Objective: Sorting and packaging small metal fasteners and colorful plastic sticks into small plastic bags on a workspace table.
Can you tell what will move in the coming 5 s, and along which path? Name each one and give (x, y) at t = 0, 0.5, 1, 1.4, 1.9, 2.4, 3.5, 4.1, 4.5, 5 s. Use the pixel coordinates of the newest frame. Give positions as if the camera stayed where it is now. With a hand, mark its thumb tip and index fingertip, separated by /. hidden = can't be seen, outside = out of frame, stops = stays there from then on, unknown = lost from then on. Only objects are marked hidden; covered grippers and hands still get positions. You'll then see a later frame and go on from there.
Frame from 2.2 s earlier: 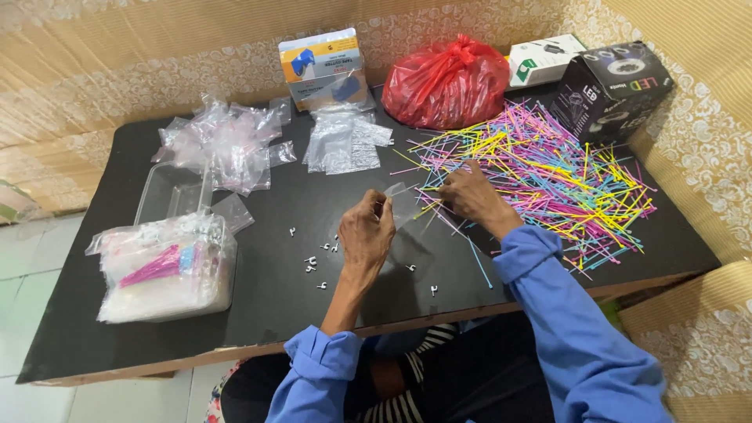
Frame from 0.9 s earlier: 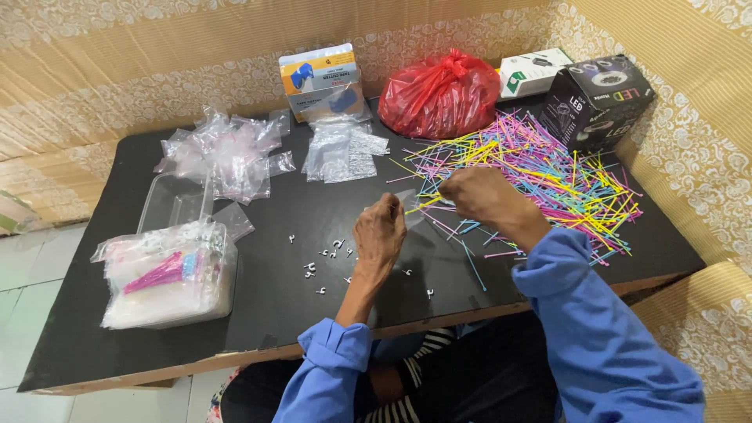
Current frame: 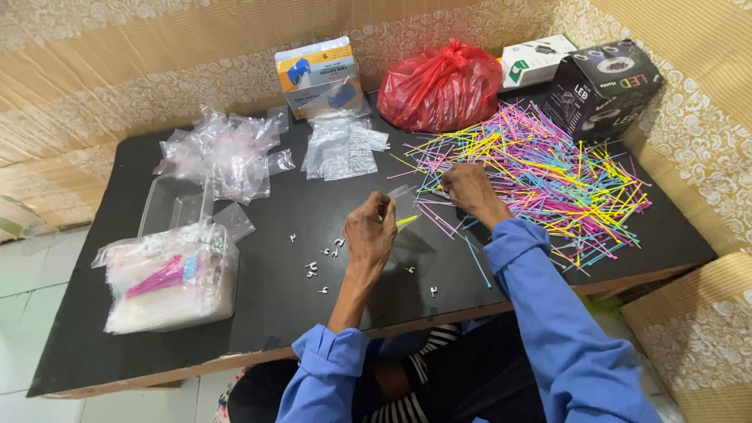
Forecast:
yellow plastic stick: hidden (448, 189) (476, 174) (486, 171) (486, 173) (488, 178) hidden (437, 184) (408, 207) hidden
right hand: (447, 183)/(445, 189) (461, 192)/(458, 191) (480, 185)/(476, 179) (482, 176)/(485, 170) (484, 178)/(484, 167) (484, 178)/(481, 165) (470, 199)/(467, 199) (456, 182)/(450, 179) (408, 200)/(404, 195) (529, 191)/(524, 182)

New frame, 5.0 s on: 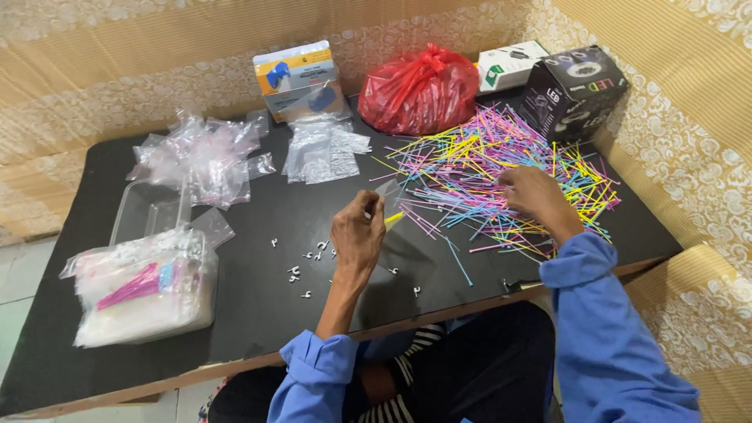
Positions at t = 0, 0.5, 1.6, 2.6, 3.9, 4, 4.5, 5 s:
small clear plastic bag: (389, 203) (406, 212) (407, 209) (400, 212) (392, 208) (391, 207) stops
yellow plastic stick: hidden hidden hidden (457, 167) (391, 195) (392, 213) hidden hidden
left hand: (379, 201)/(378, 206) (394, 204)/(395, 208) (395, 203)/(396, 207) (390, 205)/(390, 209) (382, 201)/(381, 203) (380, 201)/(379, 204) (376, 203)/(375, 206) (374, 201)/(376, 204)
right hand: (505, 192)/(500, 184) (479, 192)/(474, 182) (464, 155)/(456, 150) (465, 172)/(463, 167) (400, 203)/(393, 185) (406, 203)/(397, 185) (452, 201)/(447, 200) (453, 200)/(450, 199)

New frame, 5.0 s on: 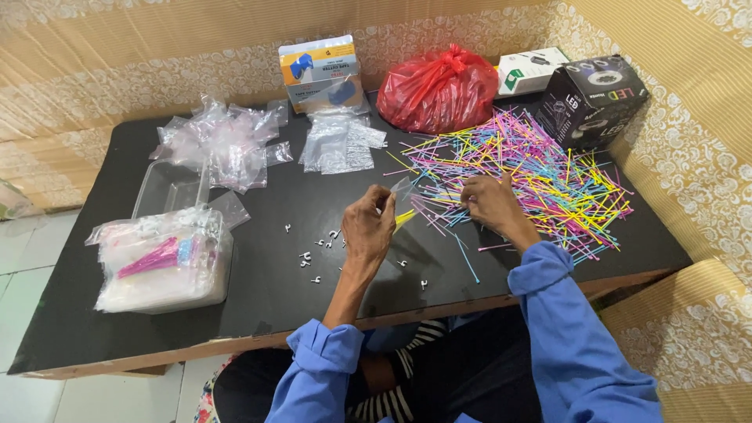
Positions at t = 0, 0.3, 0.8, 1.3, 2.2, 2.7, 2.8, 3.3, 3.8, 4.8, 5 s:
yellow plastic stick: hidden hidden (469, 179) (476, 163) (401, 209) hidden hidden hidden hidden hidden hidden
yellow plastic stick: hidden hidden hidden hidden hidden hidden hidden (453, 147) (389, 216) hidden hidden
left hand: (391, 197)/(392, 200) (391, 197)/(393, 199) (389, 197)/(390, 200) (392, 196)/(393, 198) (389, 193)/(389, 196) (385, 196)/(386, 200) (385, 197)/(384, 201) (377, 200)/(377, 202) stops
right hand: (467, 202)/(464, 201) (469, 191)/(466, 192) (467, 185)/(465, 183) (467, 169)/(472, 163) (438, 180)/(435, 175) (418, 173)/(421, 173) (417, 171)/(419, 167) (461, 160)/(464, 169) (456, 183)/(440, 171) (439, 174)/(440, 173) (439, 176)/(439, 181)

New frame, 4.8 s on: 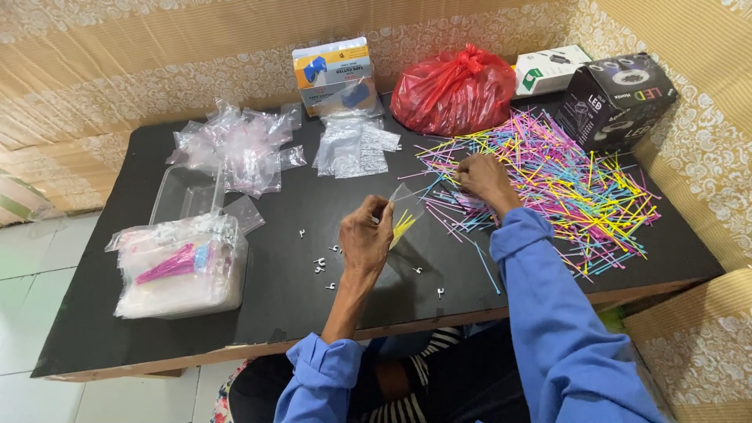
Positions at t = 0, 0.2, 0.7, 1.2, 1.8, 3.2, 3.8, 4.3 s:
small clear plastic bag: (403, 211) (402, 211) (404, 211) (414, 208) stops
yellow plastic stick: hidden hidden (471, 155) (471, 153) (419, 210) hidden hidden hidden
left hand: (389, 206)/(390, 209) (388, 206)/(389, 209) (390, 206)/(390, 209) (404, 201)/(403, 204) stops
right hand: (454, 177)/(455, 176) (454, 179)/(454, 184) (473, 164)/(472, 158) (479, 154)/(481, 148) (430, 197)/(427, 194) (480, 172)/(473, 174) (484, 189)/(481, 185) (480, 198)/(477, 198)

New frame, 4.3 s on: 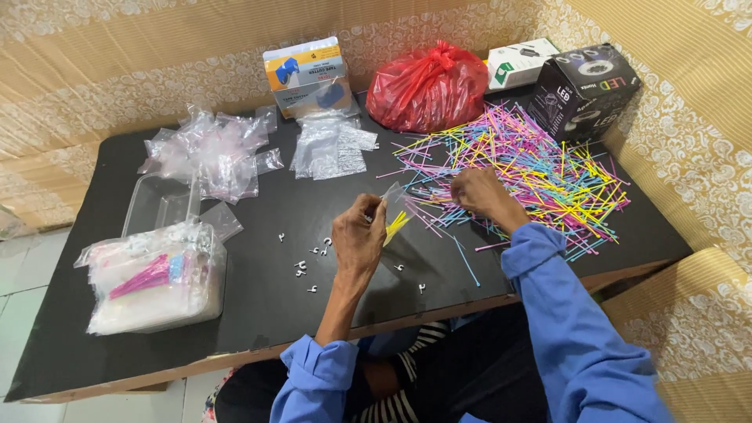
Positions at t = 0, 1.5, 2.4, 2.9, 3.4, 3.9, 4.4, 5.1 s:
small clear plastic bag: (395, 210) (397, 210) (393, 207) (396, 207) (398, 208) (404, 207) (405, 208) (411, 215)
yellow plastic stick: hidden hidden (443, 192) (463, 176) (462, 166) (404, 205) hidden hidden
left hand: (381, 204)/(383, 206) (383, 203)/(385, 205) (381, 201)/(380, 204) (384, 200)/(384, 203) (386, 201)/(387, 202) (390, 203)/(393, 200) (390, 200)/(391, 202) (396, 205)/(399, 207)
right hand: (458, 197)/(454, 197) (458, 189)/(449, 183) (456, 196)/(452, 194) (465, 182)/(459, 177) (453, 172)/(457, 164) (411, 203)/(406, 191) (471, 183)/(466, 176) (503, 179)/(495, 173)

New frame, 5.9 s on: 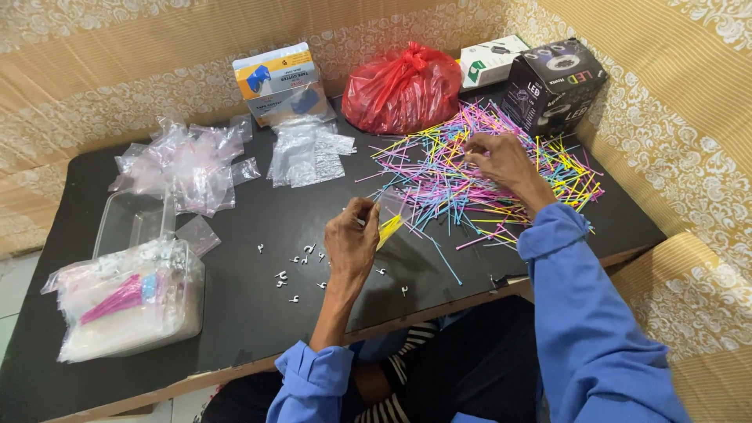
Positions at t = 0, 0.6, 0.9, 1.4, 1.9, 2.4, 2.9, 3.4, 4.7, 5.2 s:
yellow plastic stick: hidden hidden hidden hidden hidden hidden (464, 163) (464, 152) (388, 189) (385, 200)
right hand: (467, 162)/(466, 153) (438, 173)/(432, 169) (453, 170)/(444, 169) (457, 164)/(446, 145) (460, 183)/(450, 184) (457, 182)/(455, 180) (459, 177)/(457, 165) (465, 161)/(461, 150) (383, 200)/(385, 193) (387, 207)/(383, 191)

